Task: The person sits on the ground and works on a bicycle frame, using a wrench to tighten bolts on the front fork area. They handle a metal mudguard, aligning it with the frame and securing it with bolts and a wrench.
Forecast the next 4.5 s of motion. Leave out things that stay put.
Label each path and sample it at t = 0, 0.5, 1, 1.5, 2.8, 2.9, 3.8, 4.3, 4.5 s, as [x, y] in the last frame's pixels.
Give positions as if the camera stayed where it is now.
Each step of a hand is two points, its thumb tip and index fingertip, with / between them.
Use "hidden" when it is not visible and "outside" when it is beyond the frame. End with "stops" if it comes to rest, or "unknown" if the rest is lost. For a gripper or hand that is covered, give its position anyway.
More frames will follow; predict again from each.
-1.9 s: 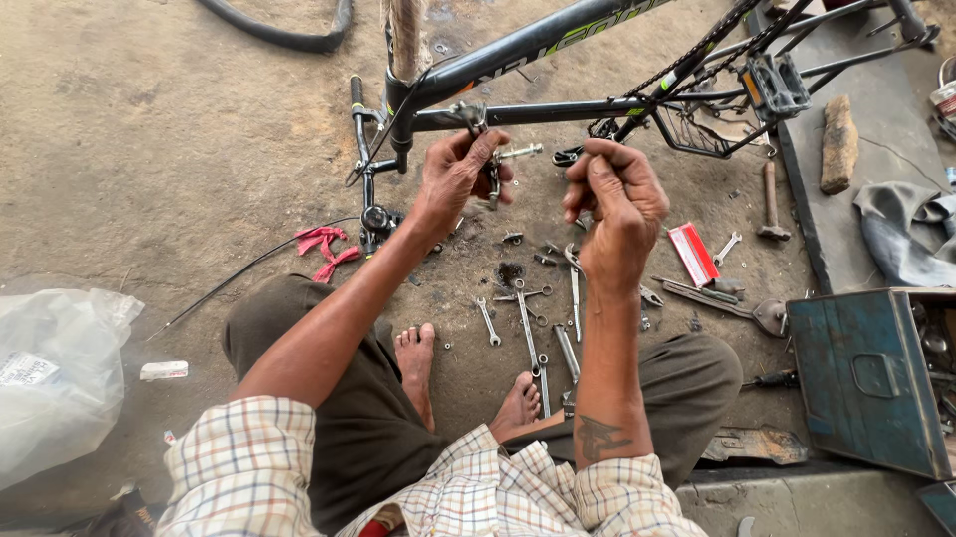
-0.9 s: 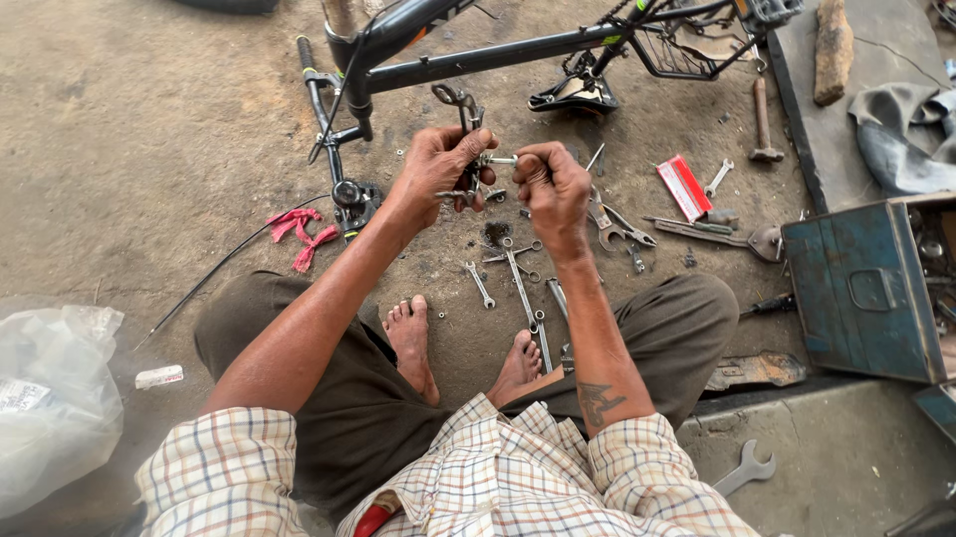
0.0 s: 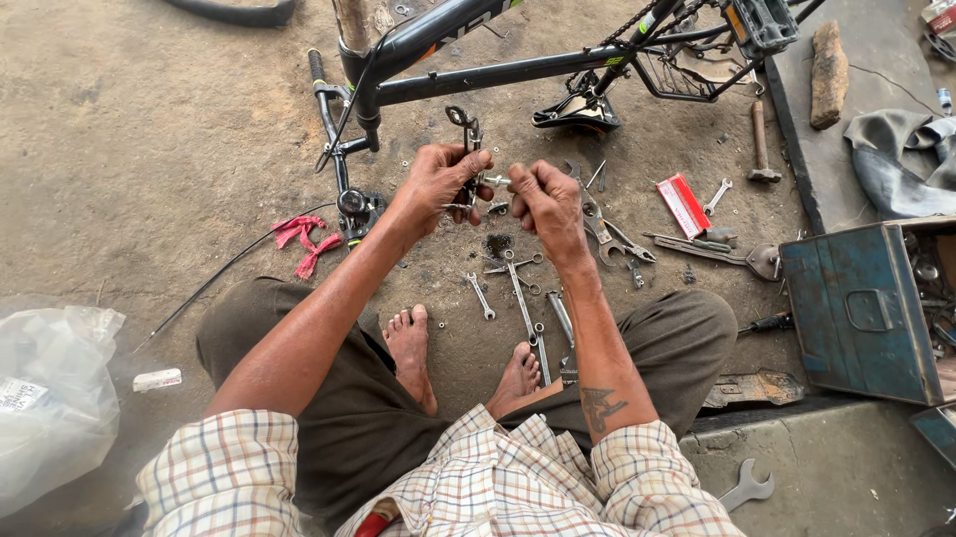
metal brake caliper with long bolt: [472, 167] [473, 164] [472, 163] [470, 166] [459, 163] [456, 161] [447, 140] [460, 142] [464, 143]
small metal nut and washers: [508, 182] [510, 179] [504, 182] [497, 189] [490, 184] [495, 181] [466, 148] [493, 150] [511, 153]
left hand: [486, 151]/[489, 169] [486, 152]/[492, 161] [483, 153]/[487, 167] [482, 159]/[483, 168] [473, 158]/[475, 161] [468, 153]/[470, 157] [460, 122]/[473, 134] [465, 117]/[485, 123] [469, 115]/[493, 125]
right hand: [518, 168]/[515, 192] [517, 175]/[511, 174] [509, 179]/[506, 183] [505, 187]/[507, 184] [501, 180]/[497, 180] [504, 180]/[499, 168] [464, 156]/[467, 139] [485, 159]/[497, 129] [494, 166]/[505, 135]

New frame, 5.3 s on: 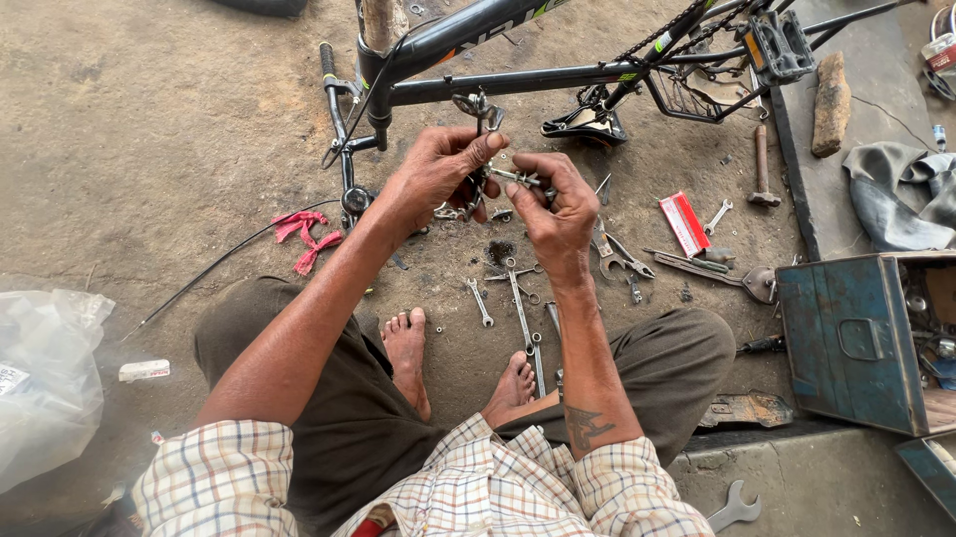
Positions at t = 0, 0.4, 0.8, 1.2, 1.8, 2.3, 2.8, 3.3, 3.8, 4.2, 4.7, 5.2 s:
small metal nut and washers: [530, 182] [530, 193] [557, 200] [550, 200] [547, 207] [538, 206] [539, 206] [540, 205] [548, 215] [550, 215] [544, 204] [543, 201]
left hand: [497, 140]/[504, 158] [500, 149]/[504, 168] [483, 132]/[494, 153] [490, 133]/[501, 157] [496, 151]/[495, 160] [494, 155]/[493, 166] [482, 141]/[491, 160] [483, 147]/[491, 159] [483, 149]/[491, 161] [483, 149]/[491, 160] [480, 146]/[487, 160] [473, 146]/[484, 158]
right hand: [512, 183]/[517, 164] [517, 198]/[519, 179] [567, 197]/[563, 186] [560, 198]/[557, 190] [567, 190]/[554, 170] [545, 209]/[542, 175] [549, 201]/[538, 178] [547, 216]/[543, 178] [556, 201]/[547, 190] [565, 198]/[550, 189] [553, 221]/[554, 183] [559, 206]/[548, 182]

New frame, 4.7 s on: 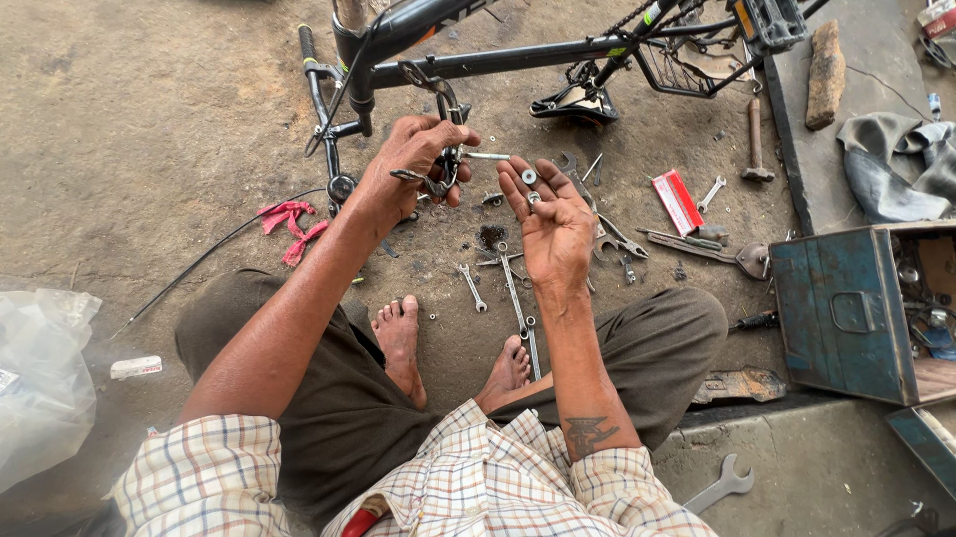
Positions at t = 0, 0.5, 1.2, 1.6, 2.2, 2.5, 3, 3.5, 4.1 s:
metal brake caliper with long bolt: [447, 140] [444, 140] [447, 143] [455, 150] [474, 162] [476, 167] [479, 176] [474, 180] [467, 169]
small metal nut and washers: [530, 186] [529, 183] [531, 187] [530, 185] [493, 183] [492, 186] [492, 190] [500, 196] [509, 196]
left hand: [461, 128]/[470, 142] [455, 128]/[467, 141] [458, 136]/[468, 145] [468, 142]/[476, 153] [480, 154]/[493, 171] [479, 156]/[488, 177] [481, 162]/[497, 175] [484, 177]/[492, 172] [476, 170]/[485, 160]
right hand: [539, 203]/[540, 164] [545, 187]/[534, 163] [540, 187]/[532, 166] [529, 188]/[530, 170] [503, 182]/[504, 169] [494, 190]/[498, 169] [492, 194]/[498, 179] [486, 198]/[491, 183] [525, 213]/[520, 177]

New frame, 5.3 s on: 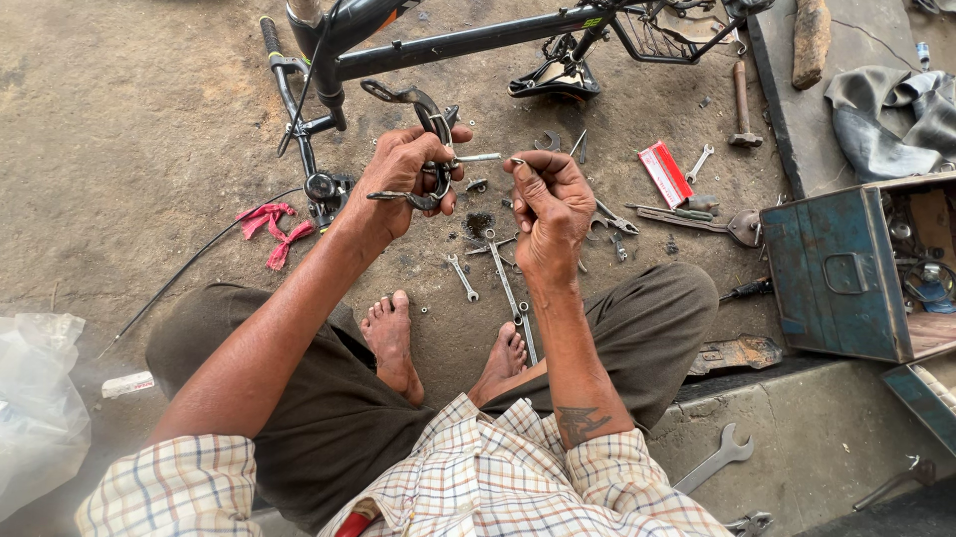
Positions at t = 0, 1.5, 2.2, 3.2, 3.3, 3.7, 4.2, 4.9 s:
metal brake caliper with long bolt: [436, 149] [439, 152] [444, 157] [444, 165] [445, 164] [424, 144] [411, 134] [411, 135]
small metal nut and washers: [515, 164] [499, 160] [503, 183] [499, 189] [500, 188] [500, 186] [497, 180] [494, 180]
left hand: [444, 152]/[465, 138] [445, 153]/[467, 139] [450, 158]/[469, 145] [457, 167]/[470, 151] [457, 166]/[471, 152] [437, 146]/[449, 125] [423, 134]/[436, 113] [423, 135]/[438, 118]
right hand: [526, 163]/[528, 159] [494, 175]/[510, 142] [467, 183]/[469, 161] [456, 188]/[458, 167] [455, 190]/[459, 167] [524, 179]/[511, 148] [507, 202]/[507, 140] [504, 196]/[500, 145]

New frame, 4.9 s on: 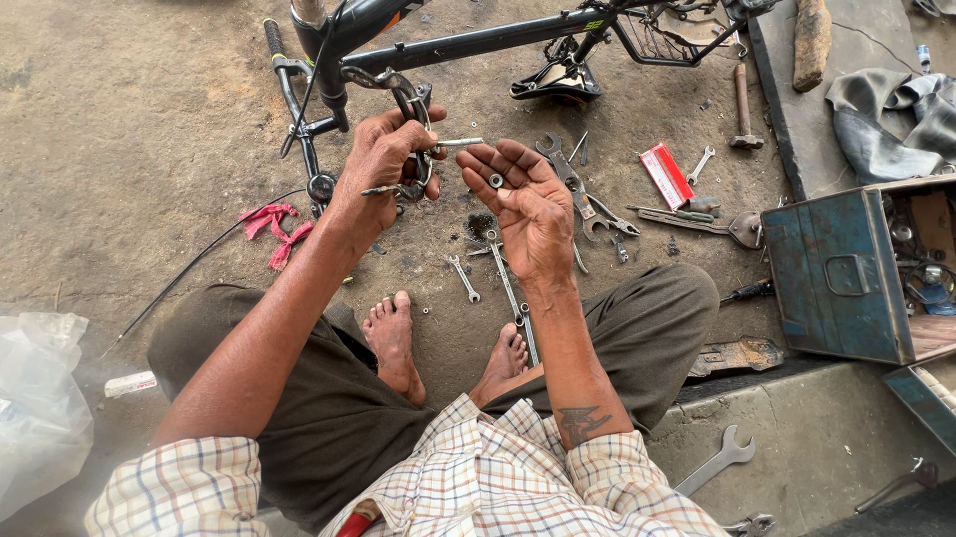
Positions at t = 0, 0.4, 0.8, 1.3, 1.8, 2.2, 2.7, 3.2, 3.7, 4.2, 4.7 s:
right hand: [506, 197]/[502, 146] [502, 192]/[496, 143] [498, 200]/[493, 145] [497, 186]/[492, 149] [497, 183]/[494, 155] [499, 186]/[496, 170] outside [665, 521]/[683, 515] outside/[671, 511] outside/[669, 509] outside/[656, 514]

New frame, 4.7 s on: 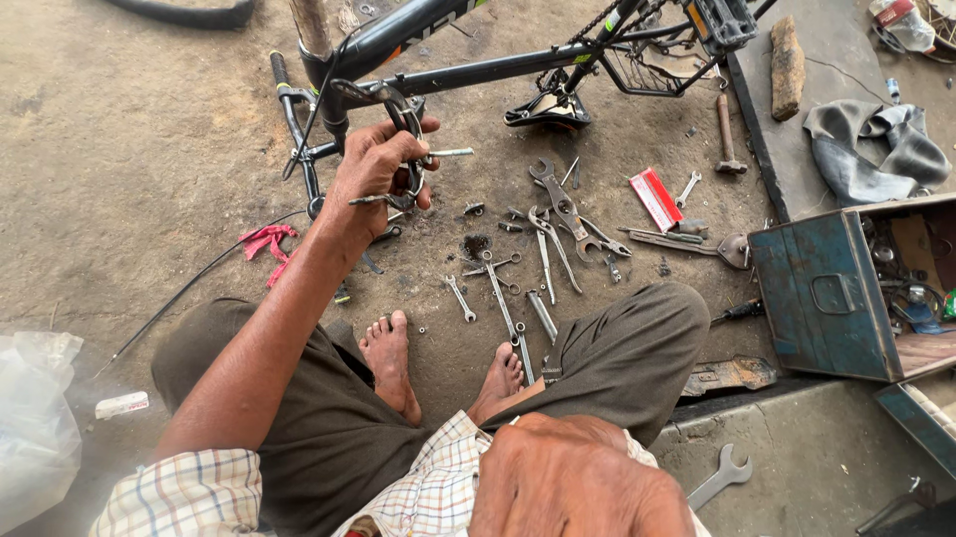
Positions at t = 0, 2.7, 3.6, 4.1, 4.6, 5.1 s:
metal brake caliper with long bolt: [406, 148] hidden [344, 107] [377, 113] [382, 103] [390, 123]
dirty black mudguard: [727, 374] [689, 377] [687, 221] [542, 90] [543, 107] [558, 131]
right hand: outside/[646, 511] [640, 336]/[660, 340] [678, 326]/[702, 277] [661, 255]/[619, 208] [697, 221]/[656, 190] [742, 197]/[687, 184]

